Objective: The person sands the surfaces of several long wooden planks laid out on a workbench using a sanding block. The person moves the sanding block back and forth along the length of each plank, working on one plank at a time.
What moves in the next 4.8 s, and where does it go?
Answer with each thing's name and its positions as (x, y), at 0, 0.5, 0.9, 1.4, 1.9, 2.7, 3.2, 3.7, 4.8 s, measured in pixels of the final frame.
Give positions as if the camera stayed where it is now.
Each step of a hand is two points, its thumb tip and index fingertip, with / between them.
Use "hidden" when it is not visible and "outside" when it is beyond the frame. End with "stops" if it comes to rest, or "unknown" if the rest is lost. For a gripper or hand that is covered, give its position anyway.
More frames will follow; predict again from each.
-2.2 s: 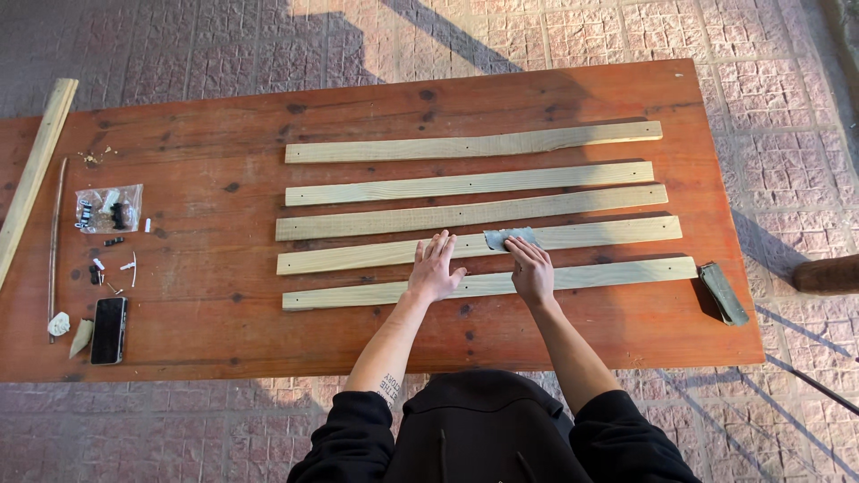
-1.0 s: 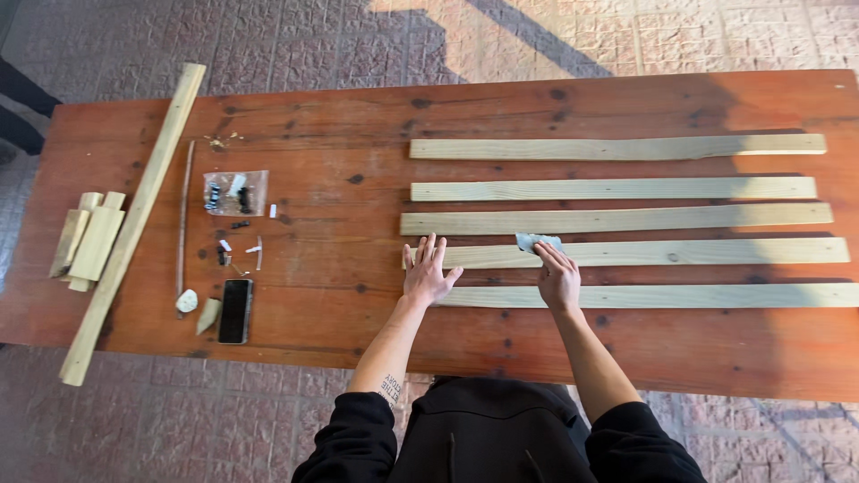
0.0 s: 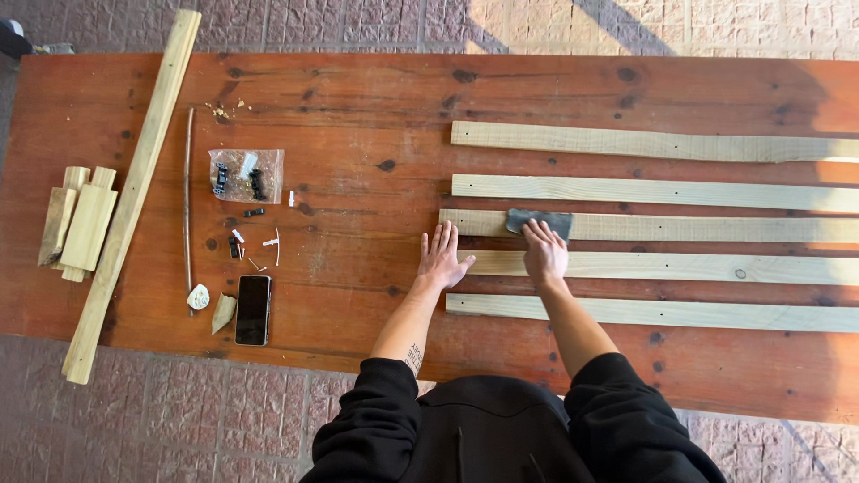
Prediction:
gray folded sandpaper: (540, 224) (496, 222) (551, 227) (498, 225) (551, 225) (564, 225) (492, 222) (556, 226) (506, 224)
right hand: (532, 247)/(524, 224) (496, 246)/(481, 228) (547, 250)/(535, 229) (501, 248)/(485, 232) (548, 248)/(535, 230) (561, 248)/(549, 229) (494, 246)/(479, 230) (552, 248)/(539, 230) (506, 247)/(491, 231)

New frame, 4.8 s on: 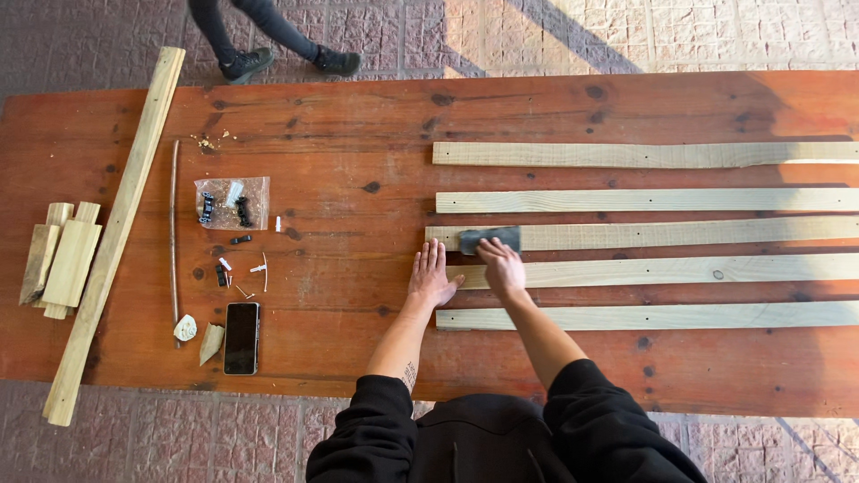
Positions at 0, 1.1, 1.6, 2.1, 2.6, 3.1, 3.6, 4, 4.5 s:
gray folded sandpaper: (490, 240) (472, 242) (537, 237) (484, 239) (527, 237) (500, 240) (514, 237) (517, 235) (567, 236)
left hand: (464, 279)/(441, 245) (462, 281)/(441, 245) (464, 280)/(441, 246) (464, 281)/(441, 246) (464, 278)/(440, 246) (463, 279)/(440, 245) (463, 277)/(441, 245) (461, 272)/(442, 245) (505, 264)/(485, 234)
right hand: (492, 262)/(475, 248) (476, 264)/(461, 250) (534, 259)/(522, 242) (487, 262)/(471, 248) (523, 260)/(512, 241) (504, 263)/(487, 247) (509, 254)/(504, 240) (513, 252)/(505, 236) (566, 253)/(556, 236)

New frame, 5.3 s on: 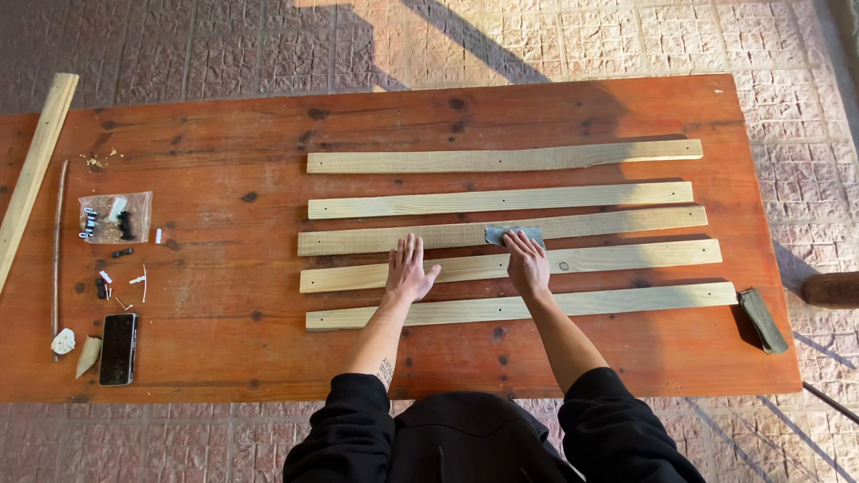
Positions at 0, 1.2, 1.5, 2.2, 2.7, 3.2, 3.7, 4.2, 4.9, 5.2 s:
gray folded sandpaper: (513, 235) (488, 234) (498, 233) (505, 233) (456, 237) (512, 232) (452, 240) (505, 234) (510, 232) (484, 235)
right hand: (512, 252)/(503, 235) (489, 253)/(476, 238) (494, 252)/(484, 237) (503, 253)/(492, 236) (458, 256)/(444, 242) (510, 250)/(500, 234) (453, 257)/(441, 244) (502, 252)/(492, 236) (506, 250)/(496, 235) (481, 252)/(471, 238)

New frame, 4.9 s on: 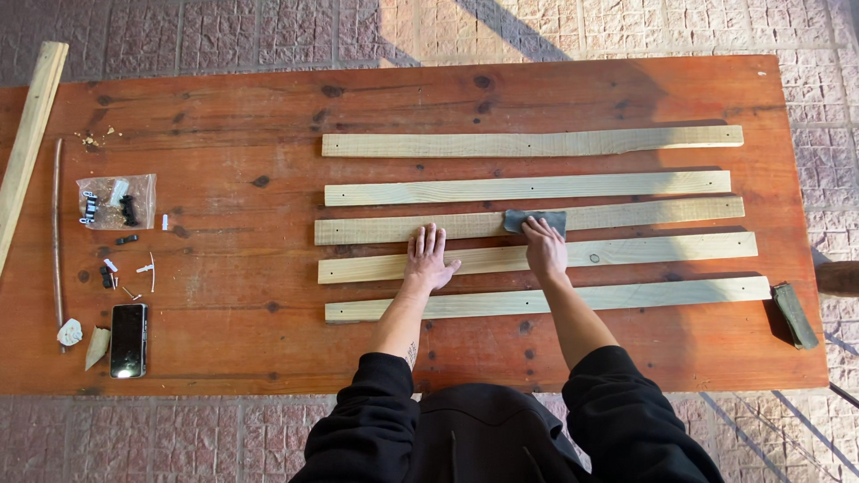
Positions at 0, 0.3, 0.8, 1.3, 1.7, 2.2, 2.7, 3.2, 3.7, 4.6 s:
gray folded sandpaper: (534, 221) (508, 224) (514, 224) (478, 227) (528, 222) (474, 228) (541, 222) (483, 227) (518, 222) (600, 227)
left hand: (460, 263)/(442, 232) (459, 262)/(441, 232) (460, 263)/(441, 232) (459, 264)/(441, 231) (460, 263)/(441, 232) (459, 265)/(441, 232) (459, 263)/(441, 232) (460, 262)/(441, 232) (461, 258)/(443, 228) (540, 263)/(524, 228)
right hand: (530, 240)/(520, 224) (504, 242)/(493, 228) (513, 241)/(502, 228) (474, 244)/(464, 231) (521, 239)/(513, 225) (470, 246)/(461, 233) (533, 236)/(527, 223) (481, 244)/(471, 233) (514, 239)/(506, 224) (596, 242)/(587, 230)

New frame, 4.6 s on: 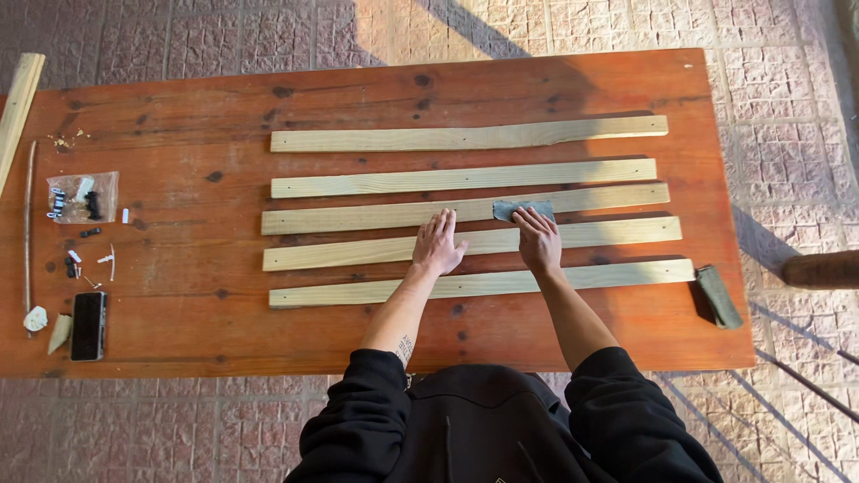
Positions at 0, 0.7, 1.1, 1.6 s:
gray folded sandpaper: (523, 211) (557, 202) (554, 199) (508, 207)
left hand: (467, 245)/(453, 213) (502, 234)/(479, 207) (494, 234)/(472, 209) (495, 237)/(473, 210)
right hand: (521, 225)/(512, 214) (556, 219)/(547, 206) (549, 218)/(541, 200) (503, 226)/(493, 212)

